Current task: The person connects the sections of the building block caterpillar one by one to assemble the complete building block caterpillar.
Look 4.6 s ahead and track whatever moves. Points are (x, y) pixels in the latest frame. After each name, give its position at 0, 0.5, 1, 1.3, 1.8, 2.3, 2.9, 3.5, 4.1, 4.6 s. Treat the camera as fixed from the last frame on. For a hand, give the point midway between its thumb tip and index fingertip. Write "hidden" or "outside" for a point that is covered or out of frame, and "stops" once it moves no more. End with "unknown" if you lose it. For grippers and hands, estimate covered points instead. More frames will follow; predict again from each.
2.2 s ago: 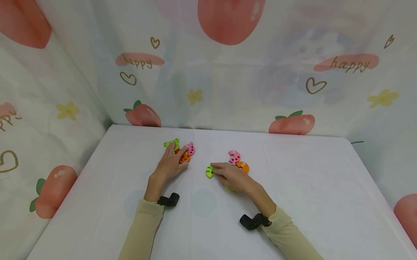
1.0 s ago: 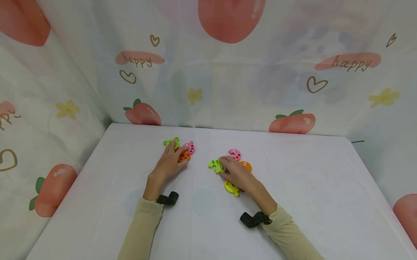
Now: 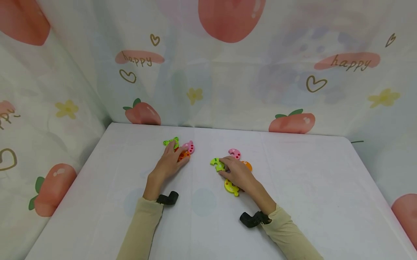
green striped caterpillar segment: (217, 164) (217, 164) (216, 164) (208, 147) (191, 140) stops
right hand: (226, 167) (224, 167) (223, 165) (213, 148) (198, 141) (202, 136) (240, 157) (249, 156) (252, 156) (252, 158)

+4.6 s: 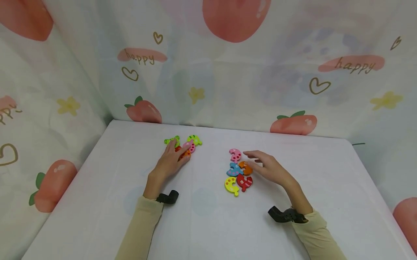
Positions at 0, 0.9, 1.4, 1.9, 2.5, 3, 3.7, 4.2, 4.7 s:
blue caterpillar segment: (234, 169) (234, 169) (228, 171) (229, 172) (228, 173) (230, 173) (229, 173) (211, 153) (202, 146)
right hand: (253, 159) (249, 162) (237, 177) (236, 179) (235, 178) (235, 172) (233, 172) (215, 152) (208, 145)

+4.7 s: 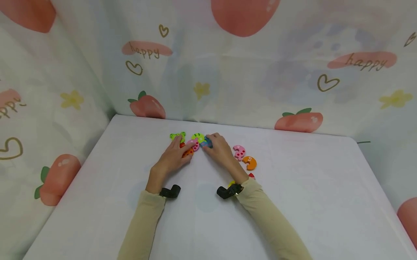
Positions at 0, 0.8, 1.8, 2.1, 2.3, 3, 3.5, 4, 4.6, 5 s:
right hand: (212, 142) (227, 150) (255, 155) (247, 160) (242, 169) (239, 186) (236, 181) (234, 183) stops

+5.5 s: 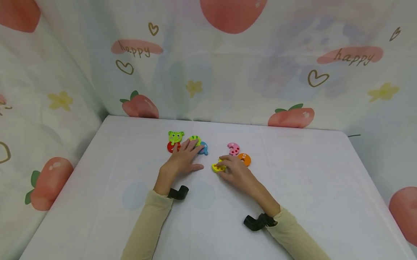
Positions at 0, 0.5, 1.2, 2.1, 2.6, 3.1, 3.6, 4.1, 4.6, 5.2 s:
yellow caterpillar segment: (218, 167) (208, 155) stops
right hand: (224, 170) (215, 158) (215, 156) (249, 139) (250, 141) (252, 146) (253, 176) (251, 179) (249, 181) (246, 181)

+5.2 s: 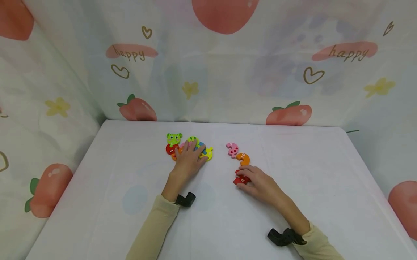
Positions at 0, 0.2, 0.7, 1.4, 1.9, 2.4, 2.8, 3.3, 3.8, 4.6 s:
red caterpillar segment: (241, 178) (241, 178) (239, 177) (238, 179) (238, 178) (238, 179) (233, 175) (217, 148) (213, 148) (212, 149)
right hand: (244, 180) (244, 180) (243, 182) (243, 181) (243, 180) (243, 180) (238, 176) (223, 150) (218, 148) (221, 150)

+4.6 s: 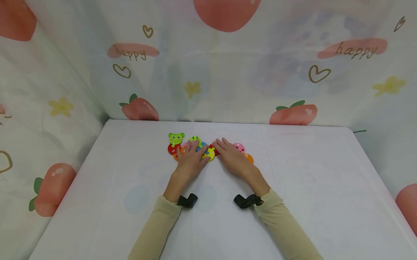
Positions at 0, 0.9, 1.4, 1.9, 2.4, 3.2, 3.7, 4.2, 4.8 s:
pink dotted caterpillar segment: (239, 148) (239, 148) (239, 150) (236, 148) (235, 144) (235, 144) (224, 143) stops
right hand: (224, 150) (242, 147) (242, 150) (241, 148) (241, 144) (241, 145) (231, 144) (229, 143) (236, 143)

